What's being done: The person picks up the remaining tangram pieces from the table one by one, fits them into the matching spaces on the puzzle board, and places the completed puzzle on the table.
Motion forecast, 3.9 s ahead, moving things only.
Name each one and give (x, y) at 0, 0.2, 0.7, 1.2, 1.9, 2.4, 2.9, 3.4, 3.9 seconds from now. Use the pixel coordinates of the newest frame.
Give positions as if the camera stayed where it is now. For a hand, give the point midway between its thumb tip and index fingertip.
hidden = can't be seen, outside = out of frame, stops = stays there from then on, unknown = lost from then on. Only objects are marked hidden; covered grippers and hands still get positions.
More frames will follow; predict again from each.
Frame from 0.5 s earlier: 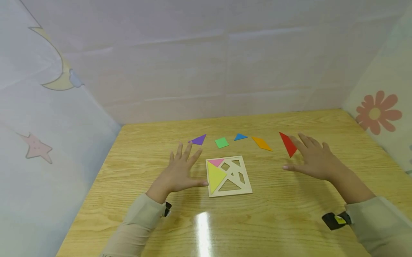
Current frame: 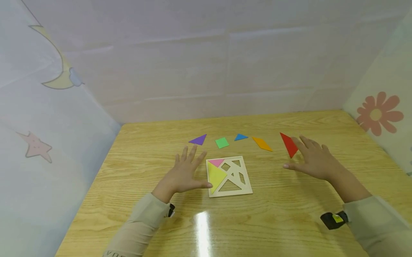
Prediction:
left hand: (213, 168) (214, 169) (218, 172) (221, 175) stops

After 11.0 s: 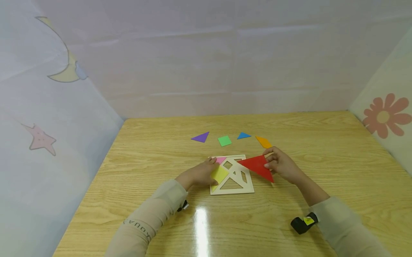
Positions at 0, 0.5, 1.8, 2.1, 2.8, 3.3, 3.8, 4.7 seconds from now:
large red triangle piece: (258, 166) (255, 169) (246, 178) (245, 179) (241, 180) (239, 182) (237, 183) (234, 184)
right hand: (269, 160) (265, 163) (254, 171) (254, 172) (249, 173) (247, 175) (245, 176) (240, 177)

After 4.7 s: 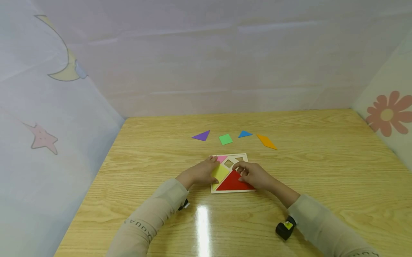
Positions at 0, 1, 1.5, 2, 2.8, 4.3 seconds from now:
right hand: (241, 176) (238, 175) (237, 176) (236, 178) (236, 178) (253, 165)

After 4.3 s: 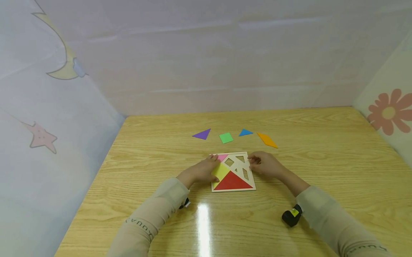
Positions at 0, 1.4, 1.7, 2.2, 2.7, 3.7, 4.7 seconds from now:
right hand: (254, 163) (267, 155) (268, 154) (269, 151) (269, 149) (271, 143) (273, 140)

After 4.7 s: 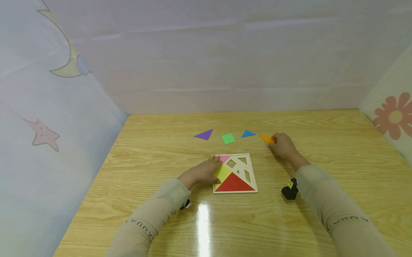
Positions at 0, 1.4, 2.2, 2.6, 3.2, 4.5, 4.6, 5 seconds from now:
orange parallelogram piece: (268, 140) (268, 143) (272, 143) (273, 144) (271, 146) (266, 150) stops
right hand: (276, 142) (275, 143) (279, 141) (280, 142) (278, 145) (268, 145) stops

